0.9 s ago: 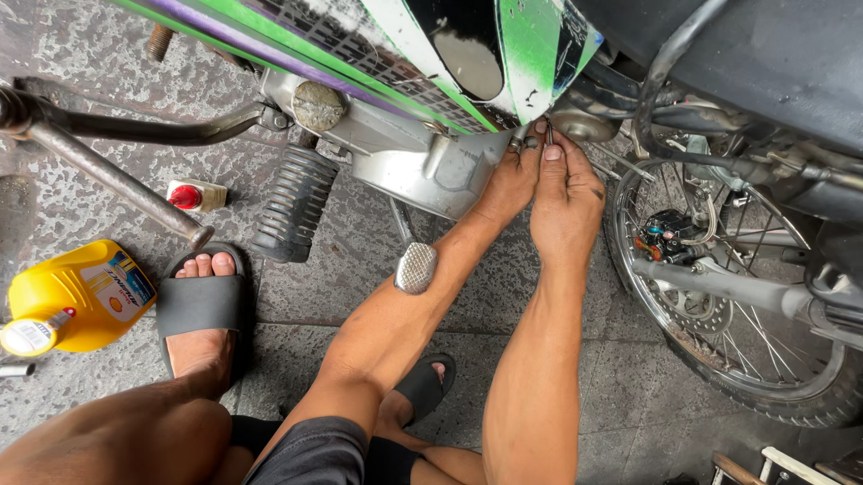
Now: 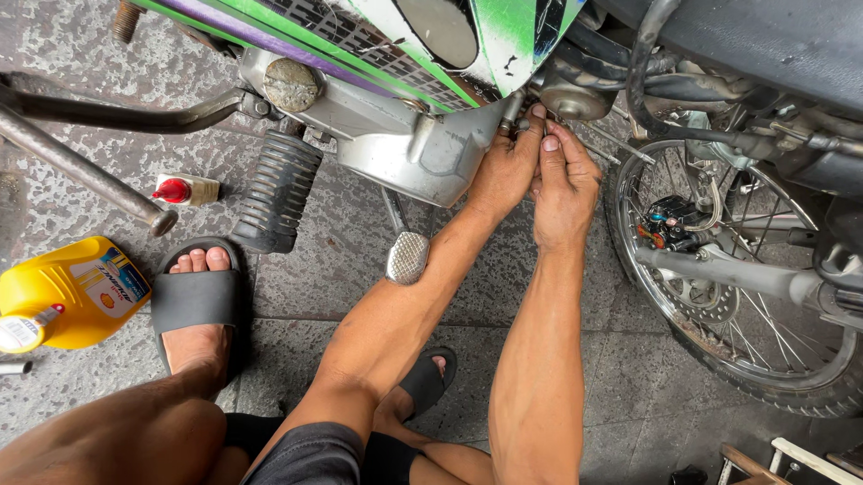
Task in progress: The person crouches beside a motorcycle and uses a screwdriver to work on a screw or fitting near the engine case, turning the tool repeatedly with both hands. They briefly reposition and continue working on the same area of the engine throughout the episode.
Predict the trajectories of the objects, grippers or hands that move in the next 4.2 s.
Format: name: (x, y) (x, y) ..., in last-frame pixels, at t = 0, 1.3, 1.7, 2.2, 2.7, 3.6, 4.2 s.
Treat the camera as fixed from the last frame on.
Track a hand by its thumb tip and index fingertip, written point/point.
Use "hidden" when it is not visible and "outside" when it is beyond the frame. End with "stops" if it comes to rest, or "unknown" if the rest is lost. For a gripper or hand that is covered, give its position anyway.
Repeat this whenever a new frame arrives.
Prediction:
small screwdriver with yellow-black handle: (546, 131) (523, 231) (482, 199) hidden hidden (549, 152) (547, 158)
left hand: (540, 109)/(533, 112) (485, 106)/(517, 108) (479, 115)/(507, 113) (477, 129)/(493, 132) (482, 127)/(493, 127) (509, 118)/(517, 111) (509, 128)/(514, 122)
right hand: (551, 139)/(541, 122) (531, 195)/(522, 205) (468, 182)/(473, 176) (453, 122)/(458, 126) (488, 137)/(493, 139) (520, 138)/(528, 136) (523, 148)/(525, 148)

